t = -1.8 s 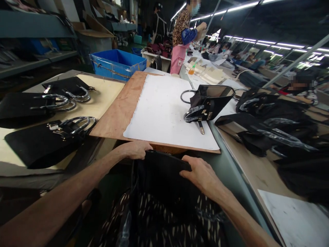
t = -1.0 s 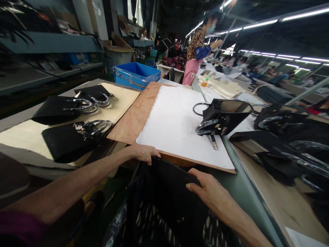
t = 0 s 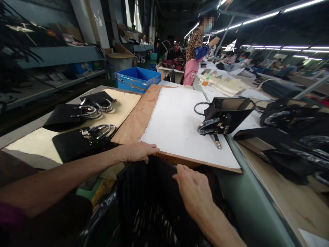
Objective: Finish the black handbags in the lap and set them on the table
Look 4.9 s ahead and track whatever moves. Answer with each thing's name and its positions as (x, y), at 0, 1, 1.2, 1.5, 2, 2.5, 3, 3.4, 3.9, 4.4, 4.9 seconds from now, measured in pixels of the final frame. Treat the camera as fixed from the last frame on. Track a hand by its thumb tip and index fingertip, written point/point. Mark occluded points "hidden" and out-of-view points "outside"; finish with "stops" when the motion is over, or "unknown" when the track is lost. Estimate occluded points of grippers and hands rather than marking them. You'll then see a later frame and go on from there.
black handbag with plastic-wrapped handles: (154, 196) (165, 190) (166, 191) (167, 190) (169, 190) (170, 188) (169, 186) (168, 185) (165, 184) (161, 183) (162, 184)
left hand: (148, 161)/(160, 156) (160, 161)/(163, 161) (162, 160)/(162, 163) (161, 159)/(162, 162) (162, 161)/(163, 165) (163, 159)/(161, 160) (163, 157)/(162, 160) (162, 157)/(161, 159) (161, 165)/(162, 153) (158, 159)/(158, 161) (158, 157)/(161, 160)
right hand: (179, 176)/(178, 178) (184, 177)/(184, 178) (182, 176)/(184, 177) (183, 173)/(183, 172) (183, 174)/(184, 167) (183, 169)/(185, 173) (178, 169)/(179, 164) (178, 162)/(179, 167) (172, 159)/(171, 162) (170, 157)/(170, 164) (171, 157)/(167, 158)

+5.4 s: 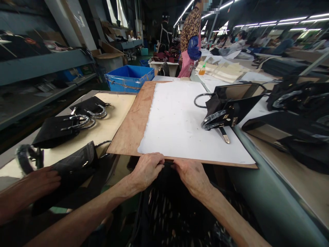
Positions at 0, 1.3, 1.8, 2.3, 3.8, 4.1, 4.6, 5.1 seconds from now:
black handbag with plastic-wrapped handles: (170, 199) (164, 200) (156, 205) (157, 203) (150, 209) (145, 207) (148, 209) (149, 215)
left hand: (160, 165)/(161, 168) (157, 166)/(159, 172) (156, 167)/(160, 170) (146, 188)/(146, 188) (146, 181)/(146, 189) (134, 175)/(138, 186) (132, 195)/(133, 204) (131, 206)/(132, 207)
right hand: (174, 165)/(172, 166) (163, 166)/(161, 172) (160, 166)/(162, 171) (169, 165)/(173, 171) (151, 174)/(151, 177) (149, 173)/(153, 178) (149, 174)/(152, 178) (138, 188)/(145, 190)

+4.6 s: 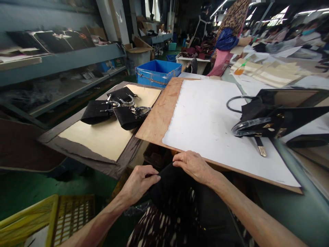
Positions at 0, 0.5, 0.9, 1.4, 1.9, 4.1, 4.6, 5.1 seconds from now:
black handbag with plastic-wrapped handles: (172, 192) (173, 197) (177, 200) (198, 194) (194, 198) (109, 145) (106, 118) (103, 96)
left hand: (159, 176)/(159, 184) (159, 185)/(159, 186) (156, 187)/(154, 197) (165, 189)/(166, 182) (203, 170)/(199, 170) (87, 113)/(88, 117) unknown
right hand: (174, 163)/(176, 168) (165, 172)/(169, 176) (174, 170)/(177, 174) (220, 189)/(218, 183) (220, 186)/(219, 189) unknown

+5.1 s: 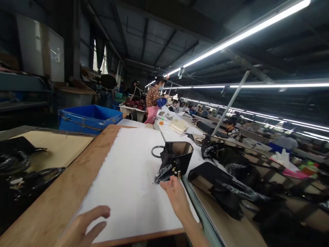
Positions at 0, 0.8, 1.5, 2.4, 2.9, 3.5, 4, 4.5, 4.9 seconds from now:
black handbag with tan interior and gold clasp: (175, 161) (161, 204) outside outside outside outside outside outside outside
right hand: (165, 180)/(169, 179) (198, 227)/(188, 234) outside outside outside outside outside outside outside

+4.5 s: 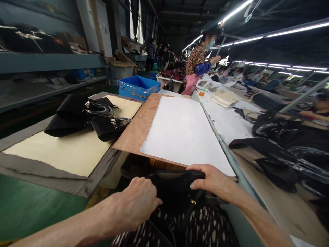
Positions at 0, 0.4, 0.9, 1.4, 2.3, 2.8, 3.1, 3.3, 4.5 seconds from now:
black handbag with tan interior and gold clasp: (176, 198) (172, 201) (173, 202) (173, 203) (171, 200) stops
left hand: (157, 199)/(150, 201) (152, 192)/(162, 179) (158, 185)/(161, 187) (164, 194)/(168, 192) (168, 182)/(171, 191) (161, 175)/(158, 177) (160, 174)/(155, 174) (160, 173)/(158, 168) (166, 174)/(168, 177)
right hand: (194, 188)/(187, 179) (190, 190)/(181, 178) (191, 191)/(181, 180) (190, 192)/(180, 179) (183, 183)/(180, 184) (187, 181)/(183, 183) (186, 180)/(184, 187) (187, 180)/(185, 186) (191, 182)/(188, 181)

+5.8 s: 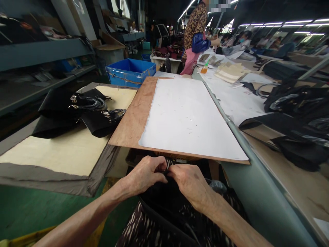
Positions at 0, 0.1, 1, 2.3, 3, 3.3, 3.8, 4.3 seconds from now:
black handbag with tan interior and gold clasp: (171, 206) (170, 206) (176, 208) (172, 210) (169, 209) (172, 212) (162, 187) (168, 193)
left hand: (165, 180)/(164, 175) (164, 181)/(163, 174) (138, 185)/(140, 176) (159, 174)/(165, 173) (160, 168)/(166, 171) (162, 175)/(163, 163) (131, 197)/(130, 165) (147, 183)/(151, 172)
right hand: (170, 172)/(170, 179) (170, 172)/(170, 180) (175, 171)/(180, 183) (172, 175)/(171, 166) (169, 170)/(164, 169) (168, 169)/(159, 165) (161, 144)/(158, 147) (180, 168)/(179, 169)

